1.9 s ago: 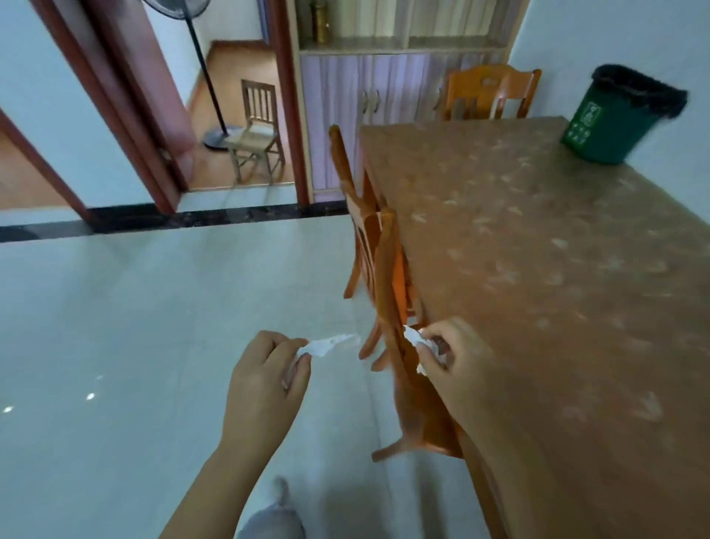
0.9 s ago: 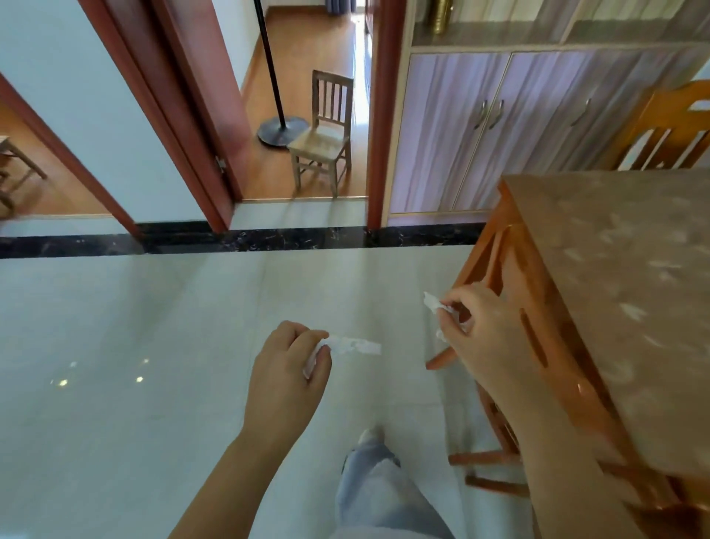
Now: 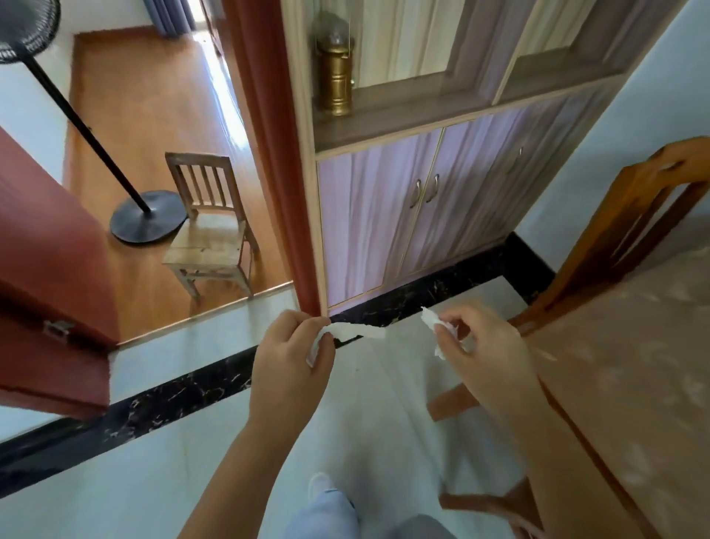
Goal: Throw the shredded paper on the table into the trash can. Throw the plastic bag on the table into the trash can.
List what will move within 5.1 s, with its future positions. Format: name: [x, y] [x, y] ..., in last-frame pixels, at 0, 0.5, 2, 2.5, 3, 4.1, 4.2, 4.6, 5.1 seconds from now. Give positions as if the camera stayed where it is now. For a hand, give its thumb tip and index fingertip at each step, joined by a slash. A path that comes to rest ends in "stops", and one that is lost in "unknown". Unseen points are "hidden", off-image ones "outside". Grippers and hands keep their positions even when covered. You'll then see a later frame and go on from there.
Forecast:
long white paper scrap: [342, 330] [437, 195] outside outside outside outside stops
small crumpled white paper scrap: [437, 327] [503, 202] outside outside outside hidden hidden hidden hidden
left hand: [322, 334]/[324, 326] [434, 174]/[430, 184] outside outside outside outside outside outside [680, 206]/[695, 212]
right hand: [439, 324]/[441, 324] [506, 198]/[509, 196] outside outside outside outside outside outside [654, 244]/[671, 248]

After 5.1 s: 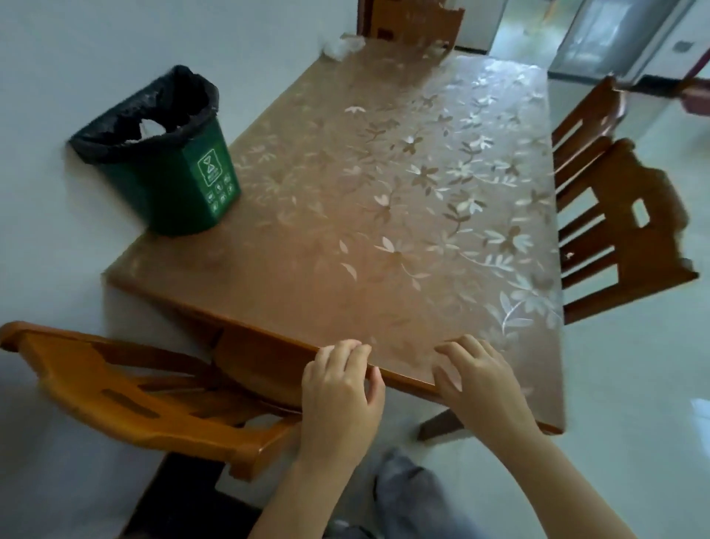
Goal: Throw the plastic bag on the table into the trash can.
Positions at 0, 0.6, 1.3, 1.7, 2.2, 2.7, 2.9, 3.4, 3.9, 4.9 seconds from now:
left hand: [373, 371]/[368, 352] outside outside outside outside outside [688, 41]/[674, 47] [607, 9]/[597, 15] outside outside
right hand: [437, 372]/[436, 355] outside outside outside outside outside [699, 63]/[699, 58] [618, 20]/[616, 19] outside outside

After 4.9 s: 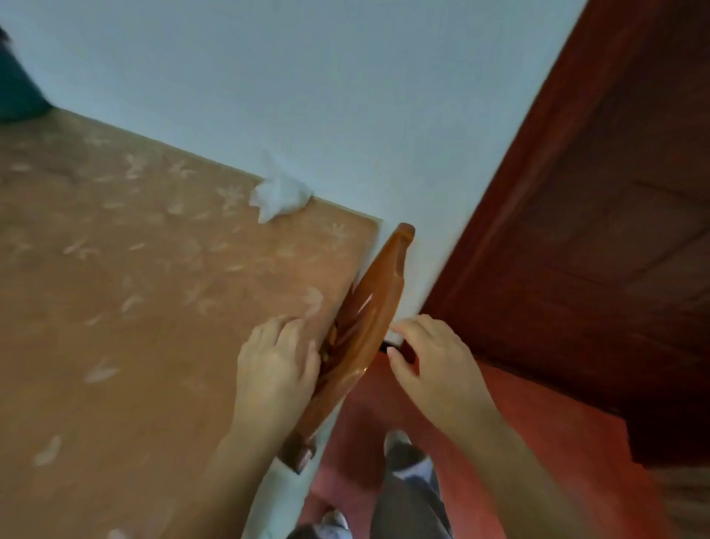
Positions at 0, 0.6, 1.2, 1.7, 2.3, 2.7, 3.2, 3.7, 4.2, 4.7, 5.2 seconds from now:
translucent white plastic bag: [278, 193] [278, 193] [272, 198] [277, 204] [267, 218] [215, 297] outside outside hidden hidden hidden
left hand: [307, 343]/[302, 327] [264, 262]/[252, 270] [274, 289]/[246, 288] [277, 292]/[247, 290] [265, 306]/[244, 313] [188, 402]/[158, 402] outside unknown
right hand: [392, 347]/[390, 334] [306, 202]/[300, 193] [276, 203]/[272, 181] [285, 210]/[282, 202] [276, 215]/[266, 206] [234, 297]/[209, 286] outside outside unknown

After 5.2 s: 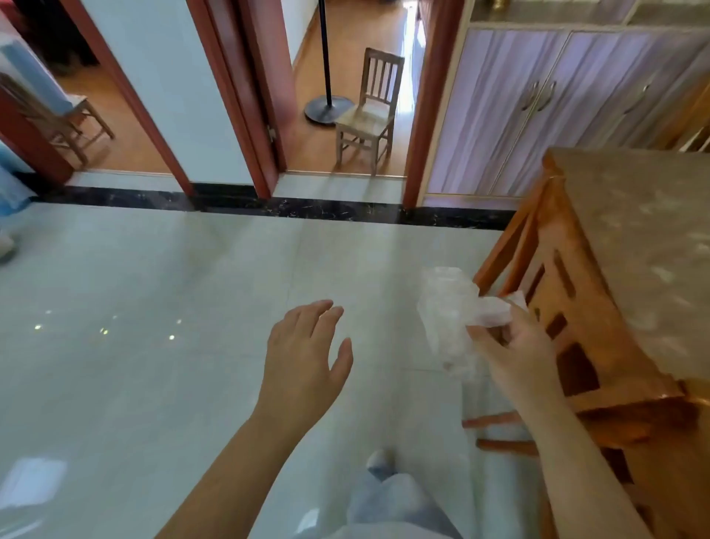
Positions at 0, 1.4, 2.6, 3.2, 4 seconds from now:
translucent white plastic bag: [456, 317] [575, 46] outside outside outside
left hand: [345, 337]/[335, 316] [509, 31]/[509, 35] outside outside outside
right hand: [460, 309]/[464, 309] [582, 44]/[582, 52] outside outside outside

